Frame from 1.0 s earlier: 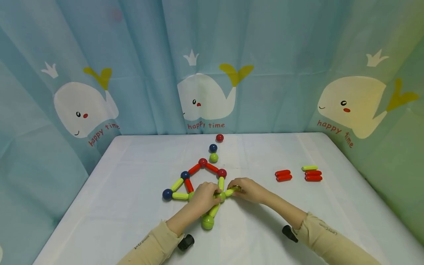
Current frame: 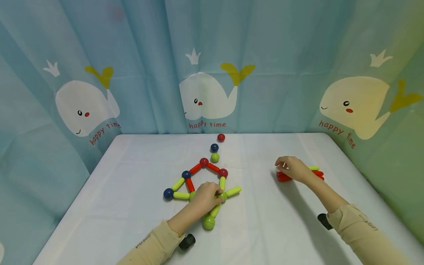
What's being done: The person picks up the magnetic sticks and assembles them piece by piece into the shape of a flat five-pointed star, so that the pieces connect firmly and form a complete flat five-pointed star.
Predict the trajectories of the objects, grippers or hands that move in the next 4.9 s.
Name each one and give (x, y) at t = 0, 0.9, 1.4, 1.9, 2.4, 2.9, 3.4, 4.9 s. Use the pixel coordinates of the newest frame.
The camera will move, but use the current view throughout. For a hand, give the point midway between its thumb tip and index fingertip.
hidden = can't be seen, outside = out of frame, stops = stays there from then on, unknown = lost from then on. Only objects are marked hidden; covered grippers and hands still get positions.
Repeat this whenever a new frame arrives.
lime green magnetic stick: (312, 168) (309, 167) (307, 167) (302, 165) (294, 160) (280, 155) (260, 157) (228, 177)
right hand: (285, 168) (315, 166) (314, 166) (313, 166) (302, 161) (286, 157) (266, 159) (237, 178)

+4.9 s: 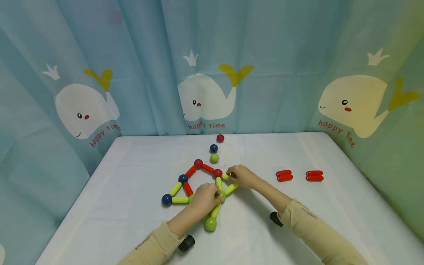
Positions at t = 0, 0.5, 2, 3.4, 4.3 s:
green magnetic ball: (214, 158) (214, 158) (218, 157) (234, 164) (244, 175)
right hand: (236, 178) (234, 173) (224, 159) (240, 165) (251, 176)

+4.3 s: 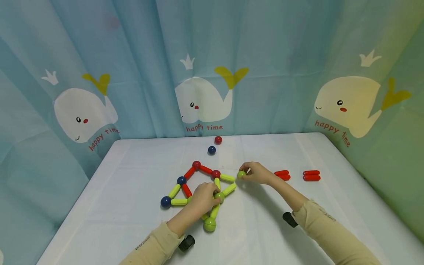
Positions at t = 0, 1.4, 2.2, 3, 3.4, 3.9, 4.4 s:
lime green magnetic stick: (229, 189) (229, 189) (224, 208) (199, 215) (191, 213) stops
lime green magnetic stick: (227, 178) (227, 178) (229, 197) (212, 209) (205, 210) stops
green magnetic ball: (242, 175) (241, 186) (238, 209) (210, 225) (200, 225) stops
red magnetic stick: (284, 178) (284, 178) (284, 178) (281, 178) (282, 179) (280, 180) (258, 181)
left hand: (229, 197) (230, 206) (214, 211) (196, 205) (189, 201) (207, 199) (218, 197)
right hand: (248, 176) (247, 187) (257, 191) (285, 178) (289, 180) (286, 180) (266, 183)

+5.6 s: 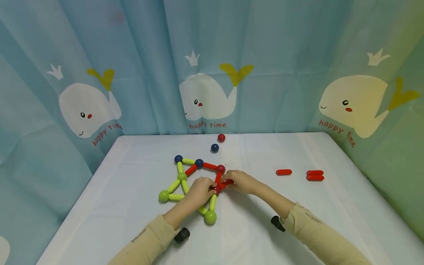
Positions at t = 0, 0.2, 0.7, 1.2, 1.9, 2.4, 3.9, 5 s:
red magnetic stick: (284, 172) (284, 172) (284, 172) (284, 172) (284, 172) (284, 172) (282, 169) (246, 168)
right hand: (232, 186) (233, 187) (236, 188) (265, 178) (287, 167) (287, 172) (289, 171) (252, 170)

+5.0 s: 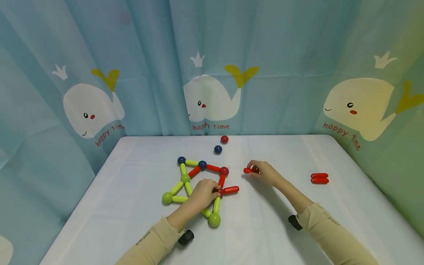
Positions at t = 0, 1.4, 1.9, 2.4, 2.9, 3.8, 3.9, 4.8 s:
red magnetic stick: (250, 170) (233, 175) (233, 178) stops
right hand: (256, 172) (241, 176) (241, 179) (241, 180) (241, 180) (235, 141) stops

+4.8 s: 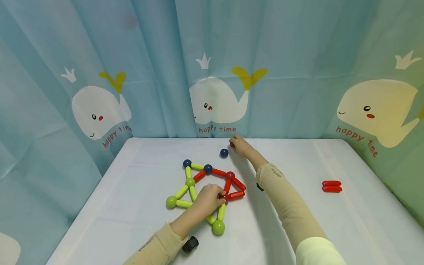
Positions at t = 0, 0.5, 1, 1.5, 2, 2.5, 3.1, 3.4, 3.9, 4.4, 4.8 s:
red magnetic ball: (233, 144) (238, 146) (244, 148) (245, 151) (247, 155) (251, 168) (254, 185) (250, 193) (249, 192) (249, 196) (248, 200)
left hand: (234, 200) (234, 199) (234, 199) (234, 199) (234, 199) (234, 199) (234, 200) (234, 200) (233, 200) (236, 209) (234, 208)
right hand: (240, 144) (246, 148) (250, 149) (252, 151) (253, 155) (257, 169) (261, 187) (258, 194) (256, 196) (257, 199) (257, 204)

